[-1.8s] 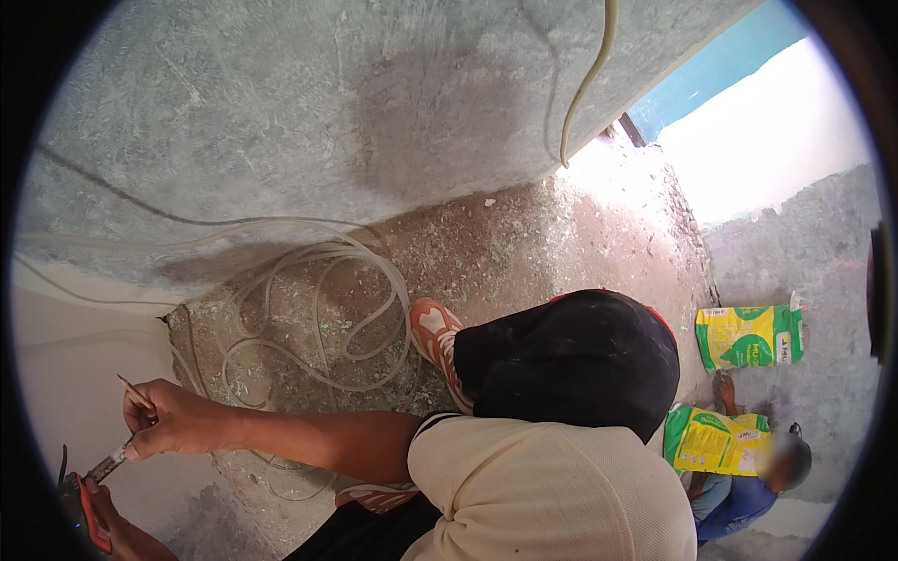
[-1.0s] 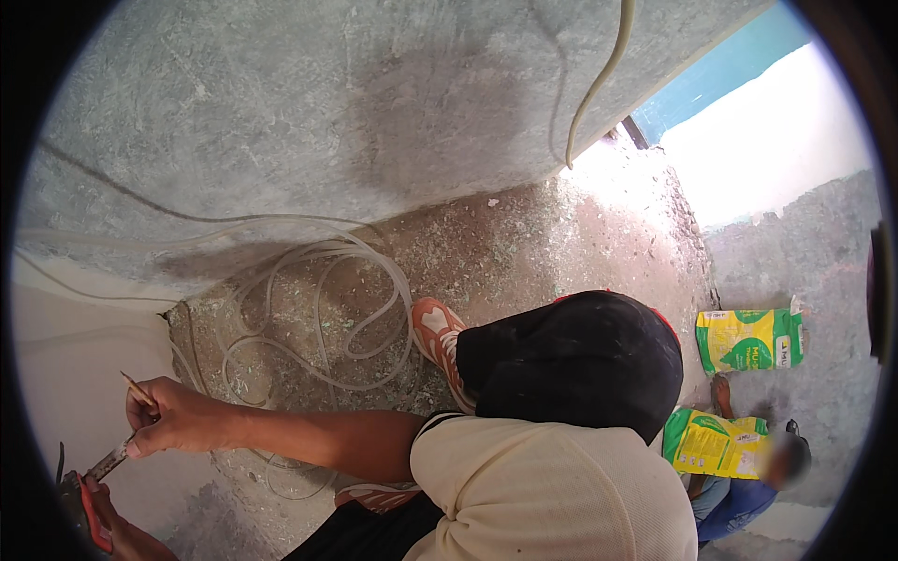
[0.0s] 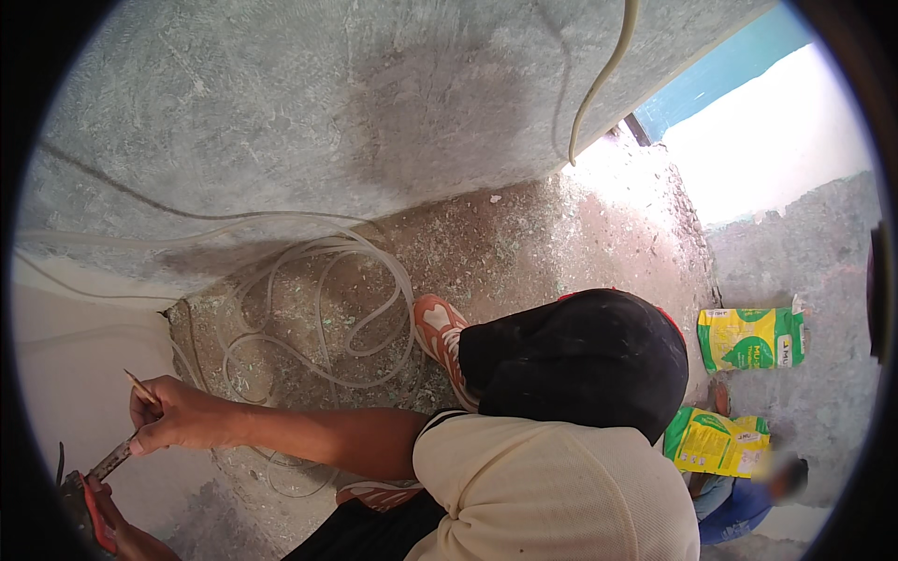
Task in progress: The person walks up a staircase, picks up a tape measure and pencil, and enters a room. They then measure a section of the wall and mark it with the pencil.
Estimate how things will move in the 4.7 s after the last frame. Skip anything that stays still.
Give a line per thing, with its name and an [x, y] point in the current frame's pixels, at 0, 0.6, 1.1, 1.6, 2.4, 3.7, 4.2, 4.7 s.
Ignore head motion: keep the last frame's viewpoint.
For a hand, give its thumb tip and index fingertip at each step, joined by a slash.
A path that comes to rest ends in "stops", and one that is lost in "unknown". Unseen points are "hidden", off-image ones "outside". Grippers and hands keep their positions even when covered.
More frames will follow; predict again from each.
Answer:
orange wooden pencil: [144, 388] [145, 392] [145, 401] [205, 417] [258, 429] [279, 407] [276, 406] [264, 409]
right hand: [140, 453]/[149, 431] [137, 454]/[150, 436] [139, 455]/[151, 439] [192, 440]/[196, 437] [221, 402]/[225, 405] [243, 380]/[243, 385] [240, 383]/[242, 388] [224, 388]/[229, 393]

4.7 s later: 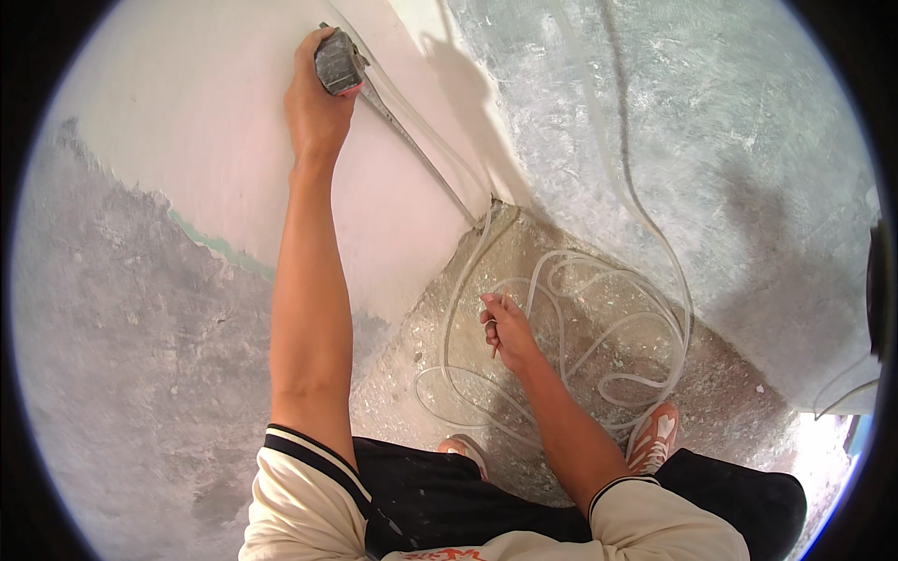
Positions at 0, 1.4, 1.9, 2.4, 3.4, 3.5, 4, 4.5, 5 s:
black and orange tape measure: [338, 63] [349, 75] [335, 73] [325, 59] [303, 30] [304, 27] [299, 18] outside outside
orange wooden pencil: [495, 342] [437, 110] [415, 111] [435, 116] [528, 193] [544, 199] [551, 207] [544, 211] [453, 190]
left hand: [362, 72]/[331, 34] [356, 70]/[313, 25] [277, 30]/outside unknown
right hand: [488, 297]/[484, 304] [416, 126]/[417, 118] [394, 126]/[400, 130] [416, 129]/[413, 119] [514, 186]/[512, 180] [528, 192]/[524, 189] [538, 200]/[532, 203] [528, 205]/[523, 210] [437, 190]/[440, 175]

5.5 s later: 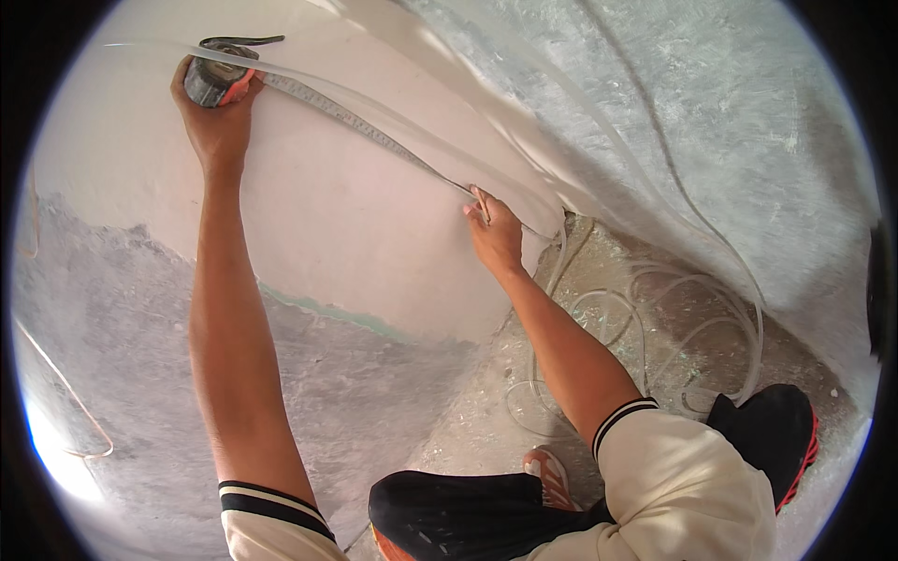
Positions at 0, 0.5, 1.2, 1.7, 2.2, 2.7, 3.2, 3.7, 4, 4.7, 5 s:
orange wooden pencil: [483, 206] [492, 201] [494, 203] [506, 279] [520, 278] [517, 282] [527, 226] [517, 218] [523, 221] [522, 221] [528, 233]
left hand: [265, 71]/[201, 59] [266, 64]/[201, 57] [269, 62]/[202, 57] [269, 64]/[199, 60] [263, 71]/[211, 45] [261, 70]/[210, 46] [271, 64]/[197, 61] [255, 63]/[199, 60] [263, 60]/[205, 56] [256, 58]/[230, 50] [265, 58]/[211, 50]
right hand: [469, 208]/[475, 189] [477, 204]/[485, 189] [476, 208]/[489, 194] [496, 296]/[499, 283] [510, 295]/[509, 285] [511, 296]/[510, 287] [513, 236]/[526, 209] [506, 228]/[520, 200] [509, 230]/[526, 201] [512, 231]/[528, 203] [515, 242]/[530, 217]

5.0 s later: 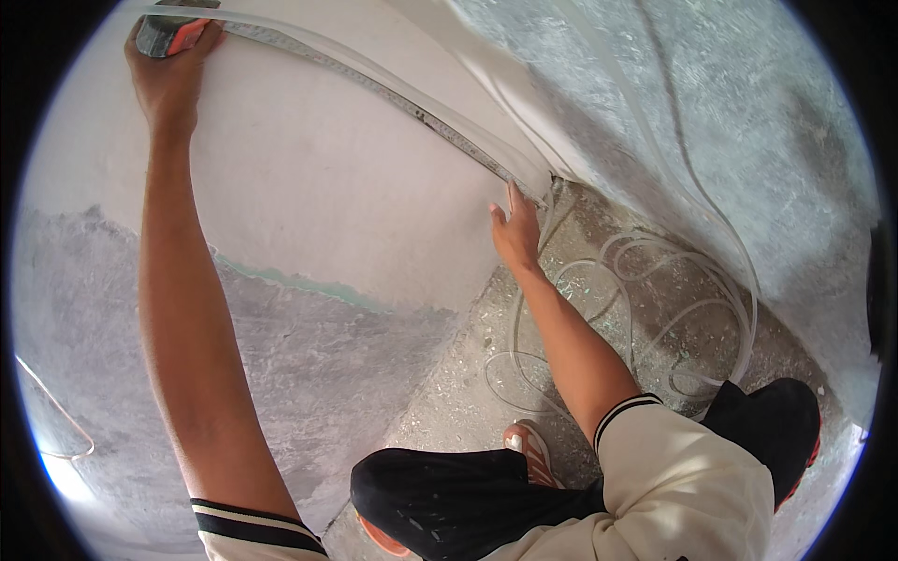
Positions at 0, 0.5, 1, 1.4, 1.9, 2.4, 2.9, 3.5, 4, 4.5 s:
black and orange tape measure: [174, 29] [176, 32] [173, 38] [174, 39] [316, 51] [318, 55] [291, 52] [294, 40] [174, 47] [169, 52]
orange wooden pencil: [511, 198] [506, 238] [503, 246] [504, 248] [510, 255] stops
right hand: [496, 207]/[514, 180] [500, 238]/[504, 228] [502, 245]/[501, 236] [501, 250]/[498, 243] [505, 255]/[505, 251] [505, 258]/[504, 257] [501, 258]/[501, 259] [503, 257]/[502, 256] [502, 256]/[501, 258] [503, 259]/[501, 251]

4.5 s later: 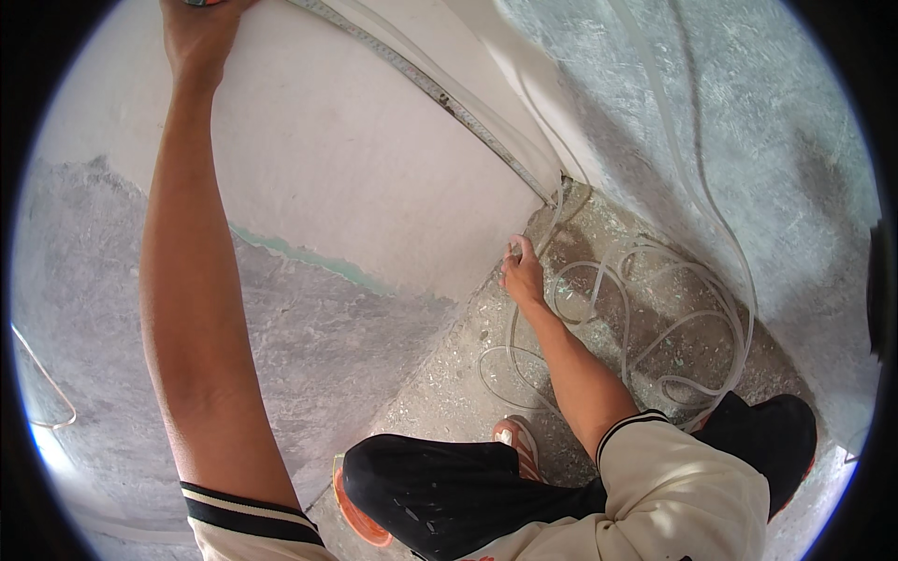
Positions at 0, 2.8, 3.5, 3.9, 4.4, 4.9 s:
black and orange tape measure: [203, 3] [441, 58] [376, 44] [221, 8] [204, 6] outside
orange wooden pencil: [515, 252] [543, 183] [555, 185] [532, 184] [546, 217] [505, 255]
right hand: [510, 252]/[509, 243] [539, 201]/[538, 197] [541, 197]/[543, 200] [520, 197]/[520, 196] [528, 227]/[528, 230] [498, 286]/[500, 276]

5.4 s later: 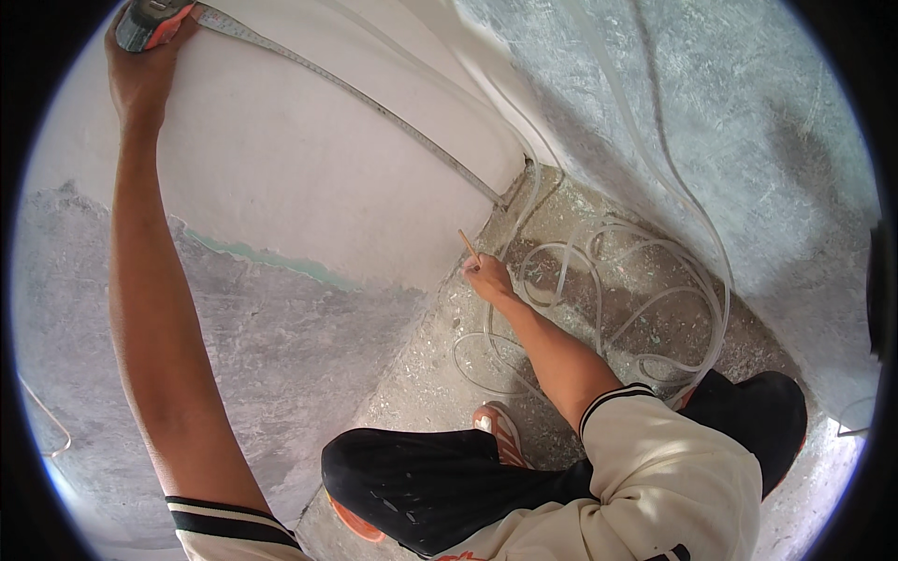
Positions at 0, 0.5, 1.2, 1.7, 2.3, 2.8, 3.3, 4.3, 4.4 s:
orange wooden pencil: [470, 247] [462, 226] [410, 90] [400, 74] [394, 76] [393, 78] stops
left hand: [203, 4]/[161, 1] [152, 44]/[124, 27] [202, 12]/[143, 6] [202, 11]/[144, 4] unknown
right hand: [464, 271]/[470, 267] [435, 228]/[434, 254] [371, 82]/[365, 82] [351, 70]/[352, 76] [346, 75]/[349, 81] stops

